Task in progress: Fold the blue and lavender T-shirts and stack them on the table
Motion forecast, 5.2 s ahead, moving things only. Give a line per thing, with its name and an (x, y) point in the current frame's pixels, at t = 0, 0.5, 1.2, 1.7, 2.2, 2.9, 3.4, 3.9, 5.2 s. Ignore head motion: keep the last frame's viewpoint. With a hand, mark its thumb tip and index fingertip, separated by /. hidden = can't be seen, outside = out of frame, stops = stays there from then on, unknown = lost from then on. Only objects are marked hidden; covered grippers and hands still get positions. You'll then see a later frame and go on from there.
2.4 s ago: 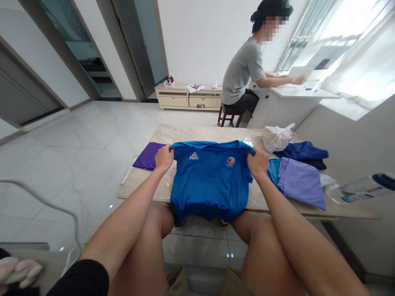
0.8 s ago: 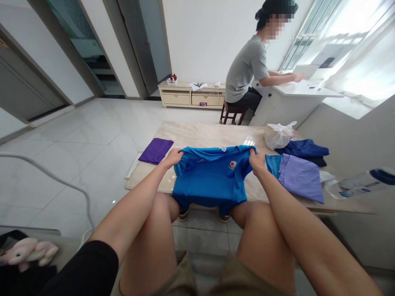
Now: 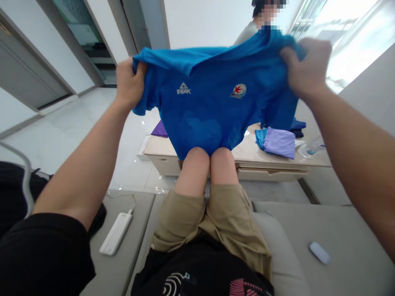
bright blue T-shirt with white logos: (209, 99) (209, 139) (206, 143) (206, 146) (205, 139) (206, 140) (208, 145) (208, 142) (208, 136)
left hand: (144, 63)/(143, 79) (167, 119)/(162, 124) (193, 143)/(190, 137) (196, 128)/(193, 124) (194, 141)/(193, 135) (191, 143)/(189, 141) (181, 135)/(178, 132) (195, 146)/(194, 141) (197, 123)/(194, 119)

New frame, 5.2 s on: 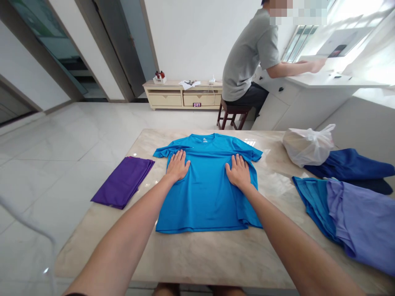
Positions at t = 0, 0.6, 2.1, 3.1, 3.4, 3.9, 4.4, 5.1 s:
bright blue T-shirt with white logos: (208, 183) (213, 206) (211, 177) (219, 195) (218, 193) (218, 203) (218, 205) (216, 206)
left hand: (189, 162)/(185, 152) (175, 215)/(172, 197) (183, 173)/(181, 161) (178, 207)/(174, 190) (179, 204)/(176, 187) (175, 230)/(173, 208) (185, 213)/(185, 194) (183, 229)/(180, 209)
right hand: (227, 164)/(233, 156) (242, 211)/(244, 196) (237, 172)/(238, 163) (256, 213)/(261, 197) (255, 209)/(260, 194) (259, 236)/(263, 215) (247, 211)/(252, 195) (246, 229)/(251, 211)

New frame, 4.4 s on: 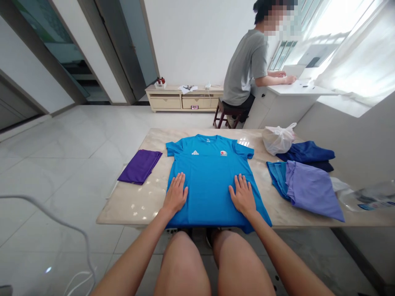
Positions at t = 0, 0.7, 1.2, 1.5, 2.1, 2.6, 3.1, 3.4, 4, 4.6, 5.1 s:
bright blue T-shirt with white logos: (210, 181) (209, 181) (210, 180) (209, 181) (210, 185) (210, 185) (209, 191) stops
left hand: (187, 185)/(187, 174) (186, 196)/(183, 184) (189, 183)/(187, 171) (188, 183)/(185, 171) (187, 177)/(185, 168) (186, 185)/(182, 174) (182, 197)/(180, 184) stops
right hand: (231, 185)/(236, 175) (230, 195)/(235, 185) (227, 183)/(230, 174) (226, 183)/(230, 173) (232, 181)/(235, 171) (231, 187)/(237, 176) (264, 177)/(267, 180) (255, 172)/(258, 175) (259, 175)/(263, 176) (263, 170)/(267, 171) (265, 172)/(266, 176)

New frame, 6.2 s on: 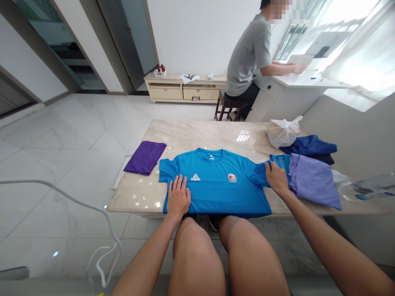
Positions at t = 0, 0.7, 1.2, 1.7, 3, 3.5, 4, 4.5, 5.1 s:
left hand: (187, 188)/(186, 177) (187, 188)/(187, 177) (187, 188)/(187, 177) (189, 186)/(186, 174) (194, 177)/(196, 165) (197, 177)/(198, 168) (195, 170)/(193, 160) (188, 162)/(186, 153) (189, 145)/(189, 143)
right hand: (266, 164)/(267, 166) (252, 162)/(247, 162) (242, 166)/(238, 161) (229, 174)/(232, 165) (261, 178)/(259, 171) (261, 178)/(259, 171) (261, 178)/(260, 171) (243, 168)/(242, 157) (246, 148)/(244, 146)

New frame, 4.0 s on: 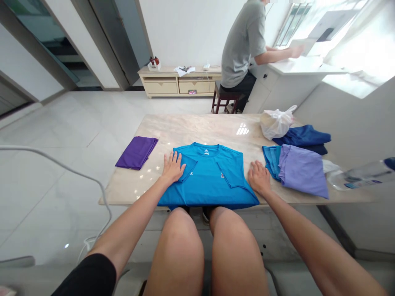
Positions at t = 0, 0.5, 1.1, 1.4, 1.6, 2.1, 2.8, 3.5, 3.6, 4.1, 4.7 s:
bright blue T-shirt with white logos: (207, 175) (207, 179) (207, 174) (207, 157) (207, 177) (208, 176) (208, 176) (206, 160) stops
left hand: (185, 164)/(183, 154) (180, 155)/(177, 146) (178, 139)/(179, 137) (169, 113)/(170, 113) (167, 151)/(170, 151) (165, 162)/(172, 162) (180, 177)/(180, 169) (192, 165)/(190, 164) (194, 173)/(192, 171) (190, 168)/(190, 170) (190, 174)/(192, 175)
right hand: (251, 170)/(251, 162) (234, 160)/(233, 149) (236, 140)/(235, 138) (243, 115)/(242, 114) (243, 152)/(240, 153) (249, 164)/(241, 162) (238, 179)/(234, 172) (221, 163)/(220, 161) (217, 173)/(218, 171) (222, 171)/(221, 173) (220, 172)/(218, 171)

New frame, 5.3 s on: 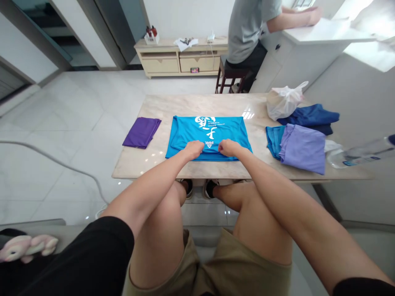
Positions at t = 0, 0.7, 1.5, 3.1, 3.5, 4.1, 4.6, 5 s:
bright blue T-shirt with white logos: (209, 137) (208, 138) (209, 140) (196, 145) (194, 144) (194, 144) (194, 141) (193, 145)
left hand: (201, 152)/(201, 151) (228, 152)/(229, 153) (242, 156)/(242, 158) (218, 147)/(220, 141) (204, 136)/(209, 136) (197, 142)/(199, 146) (182, 138)/(184, 143) (179, 147)/(177, 144)
right hand: (221, 152)/(219, 152) (252, 146)/(248, 147) unknown

